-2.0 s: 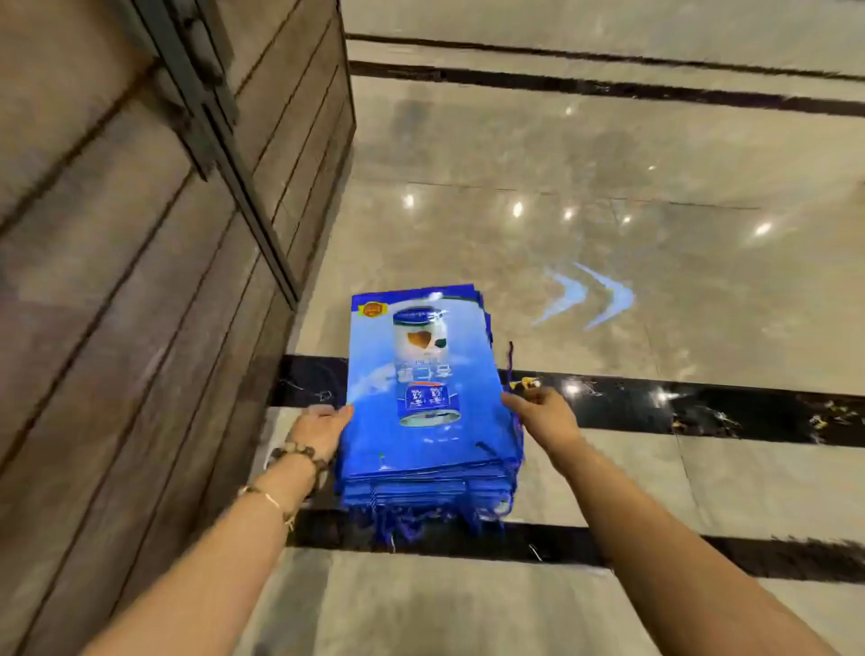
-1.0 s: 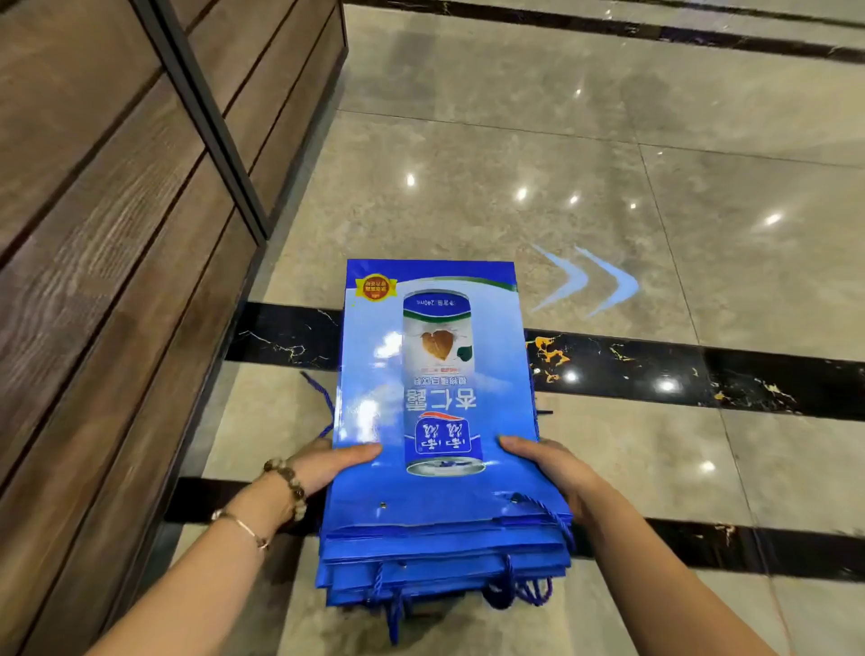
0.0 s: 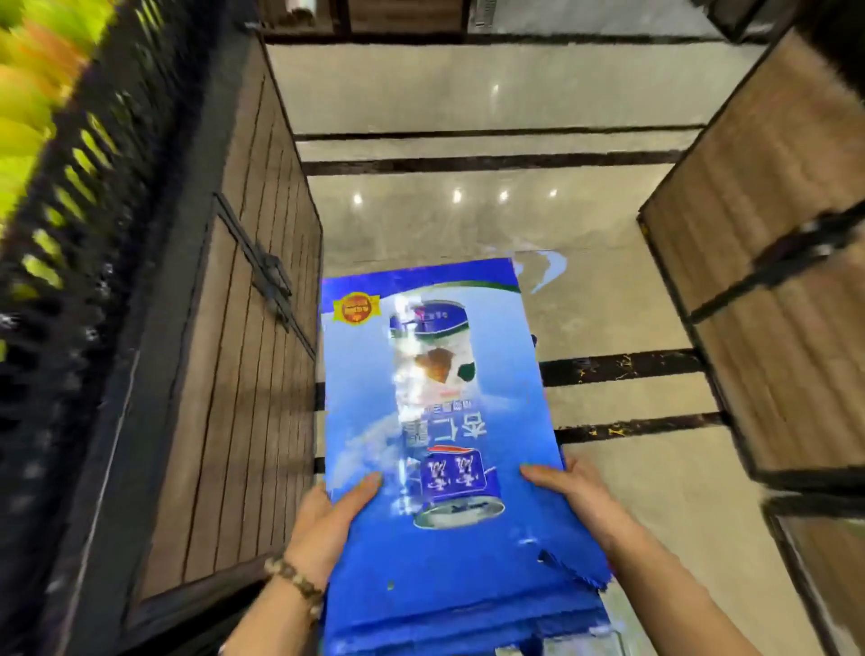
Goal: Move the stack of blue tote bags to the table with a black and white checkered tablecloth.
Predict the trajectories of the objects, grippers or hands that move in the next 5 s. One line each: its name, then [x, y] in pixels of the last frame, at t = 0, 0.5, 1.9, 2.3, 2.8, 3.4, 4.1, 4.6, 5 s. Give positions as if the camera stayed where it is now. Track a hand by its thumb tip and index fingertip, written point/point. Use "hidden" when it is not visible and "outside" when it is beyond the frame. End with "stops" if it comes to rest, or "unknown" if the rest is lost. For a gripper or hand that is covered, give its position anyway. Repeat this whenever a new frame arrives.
stack of blue tote bags: [443, 457] outside hidden hidden hidden hidden hidden hidden hidden
blue tote bag with rope handles: [443, 430] outside hidden hidden hidden hidden hidden hidden hidden
left hand: [379, 484]/[384, 480] outside/[702, 608] unknown
right hand: [514, 482]/[507, 466] outside unknown

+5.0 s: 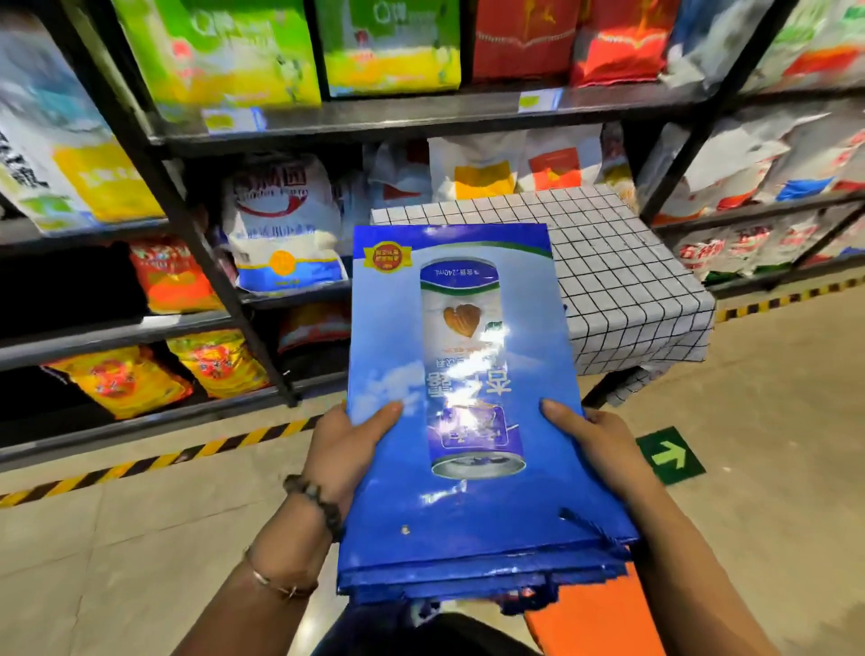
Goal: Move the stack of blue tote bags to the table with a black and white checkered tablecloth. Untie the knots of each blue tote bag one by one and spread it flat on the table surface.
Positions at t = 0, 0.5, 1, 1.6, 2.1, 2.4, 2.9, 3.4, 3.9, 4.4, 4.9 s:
stack of blue tote bags: [469, 403] [479, 262] [491, 247] [491, 252] [504, 264] [519, 271] stops
blue tote bag with rope handles: [469, 384] [475, 234] [490, 224] [489, 230] [493, 232] [507, 228] [507, 228] [512, 229] [514, 222] [500, 224] [496, 228]
left hand: [397, 405]/[400, 398] [425, 256]/[426, 250] [463, 232]/[455, 243] [455, 249]/[456, 250] [454, 244]/[452, 256] [455, 223]/[444, 240] [553, 248]/[537, 244] [563, 234]/[542, 245] [524, 187]/[532, 203] [503, 179]/[511, 208] [499, 231]/[501, 239]
right hand: [543, 408]/[540, 411] [529, 255]/[529, 268] [529, 246]/[525, 253] [528, 248]/[526, 254] [529, 240]/[531, 253] [540, 233]/[534, 254] [570, 262]/[584, 256] [558, 218]/[564, 208] [538, 203]/[543, 222] [509, 206]/[508, 213] [493, 206]/[493, 216]

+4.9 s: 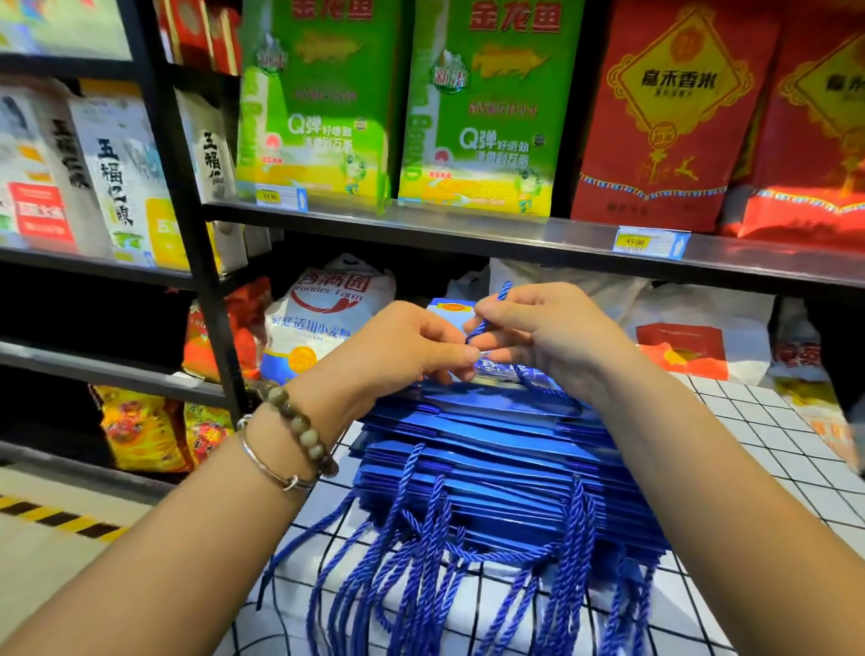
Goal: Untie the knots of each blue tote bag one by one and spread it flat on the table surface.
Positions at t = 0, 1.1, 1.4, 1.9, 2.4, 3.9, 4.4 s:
blue tote bag with rope handles: [503, 363] [504, 364] [513, 377] [509, 363] [509, 358] stops
left hand: [476, 352]/[473, 367] [438, 416]/[436, 407] [452, 447]/[450, 419] [463, 393]/[446, 406] [466, 348]/[432, 367] [448, 380]/[415, 407] [460, 414]/[429, 397]
right hand: [471, 303]/[471, 323] [441, 357]/[454, 376] [454, 391]/[470, 413] [450, 374]/[471, 401] [462, 389]/[478, 399] [449, 373]/[440, 390] [455, 358]/[467, 369]

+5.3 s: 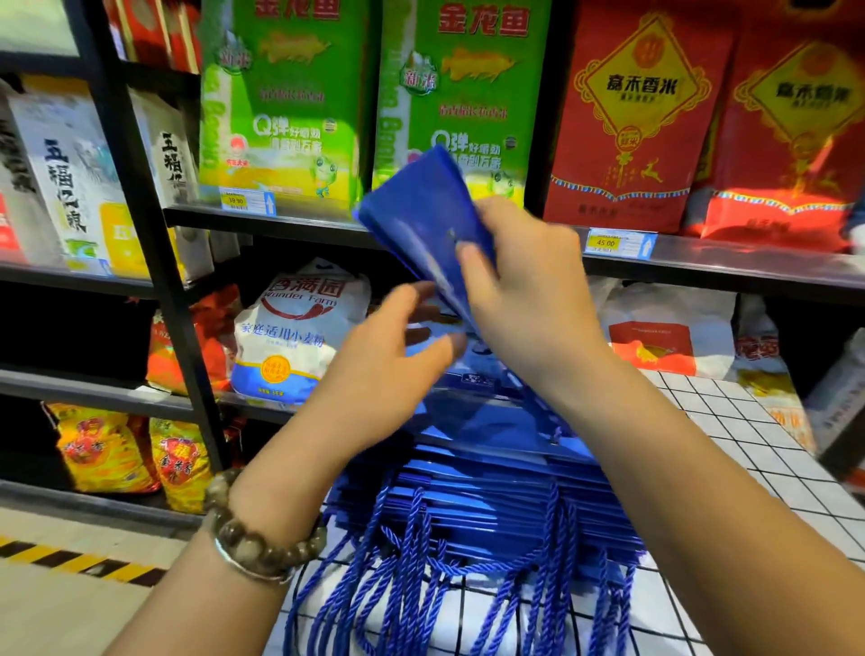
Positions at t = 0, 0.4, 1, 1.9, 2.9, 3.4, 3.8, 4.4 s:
blue tote bag with rope handles: [453, 257] [474, 219] [510, 310] [461, 366] [466, 369] [464, 368] [465, 370] [461, 361]
left hand: [473, 336]/[450, 283] [530, 401]/[477, 247] [455, 407]/[479, 326] [384, 395]/[387, 334] [460, 281]/[458, 266] [539, 358]/[506, 355] [514, 329]/[500, 359] [525, 422]/[516, 389]
right hand: [461, 234]/[451, 217] [553, 251]/[571, 219] [549, 321]/[555, 295] [442, 419]/[425, 384] [487, 281]/[480, 304] [515, 261]/[502, 276] [512, 322]/[507, 293] [524, 367]/[525, 366]

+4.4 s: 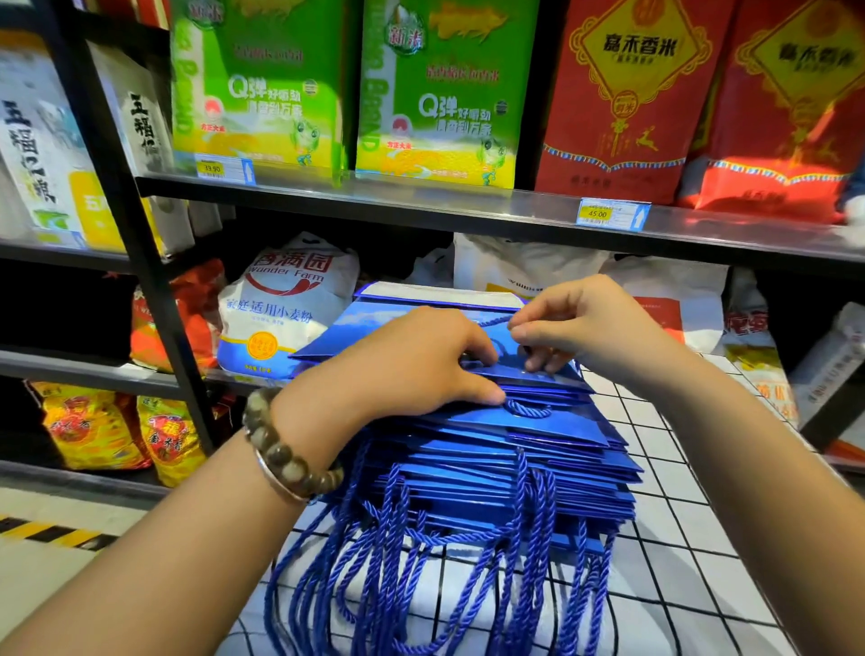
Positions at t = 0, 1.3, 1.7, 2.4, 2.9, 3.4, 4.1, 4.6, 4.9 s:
blue tote bag with rope handles: [443, 331] [438, 325] [438, 323] [441, 326] [438, 329] [438, 292] [447, 89] [653, 244] [751, 396]
left hand: [507, 392]/[499, 360] [485, 331]/[487, 337] [527, 351]/[475, 358] [505, 361]/[478, 363] [487, 390]/[468, 357] [466, 252]/[469, 252] [343, 126]/[317, 80] [582, 217]/[527, 102] [673, 364]/[629, 277]
right hand: [507, 337]/[508, 336] [511, 378]/[512, 397] [506, 356]/[536, 380] [502, 364]/[484, 379] [508, 329]/[517, 345] [502, 329]/[480, 302] [534, 99]/[576, 66] [685, 219]/[691, 209] [759, 372]/[790, 362]

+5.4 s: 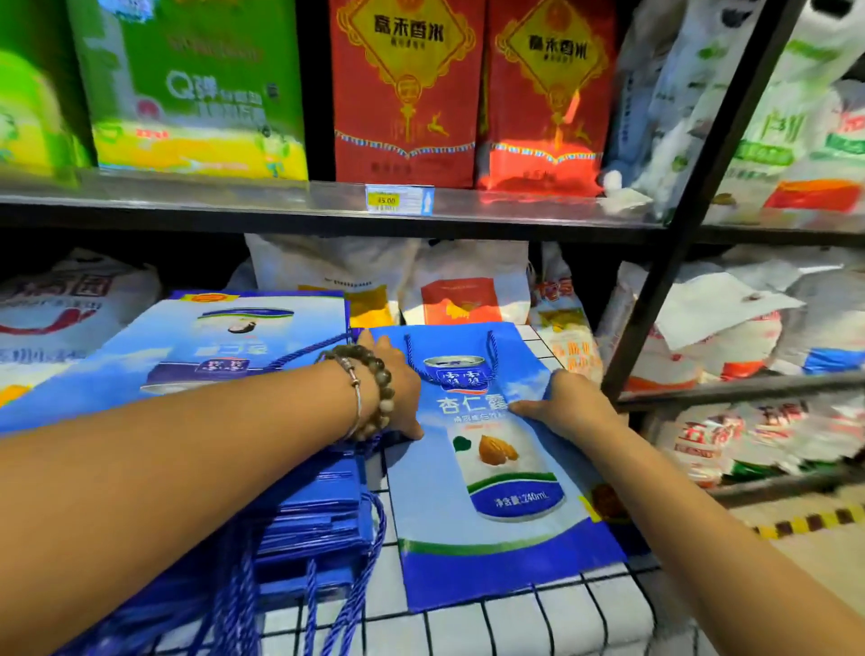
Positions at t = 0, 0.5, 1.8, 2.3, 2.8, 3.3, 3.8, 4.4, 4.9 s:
blue tote bag with rope handles: [489, 444] [470, 428] stops
blue tote bag with rope handles: [214, 358] [214, 358] [214, 358] [105, 383] [175, 379] [142, 397] [125, 399] [121, 397] [128, 394]
left hand: [431, 427]/[397, 397] [517, 473]/[468, 417] [217, 448]/[181, 451] [166, 326]/[143, 248] [196, 363]/[169, 396] [130, 359]/[92, 341] [55, 498]/[87, 447] [48, 479]/[44, 452] [37, 468]/[66, 472]
right hand: [509, 401]/[544, 395] [471, 398]/[483, 362] [305, 317]/[304, 312] [189, 199]/[168, 178] [219, 247]/[199, 220] [64, 412]/[65, 377] [77, 428]/[55, 394] [68, 427]/[54, 400] [82, 442]/[25, 438]

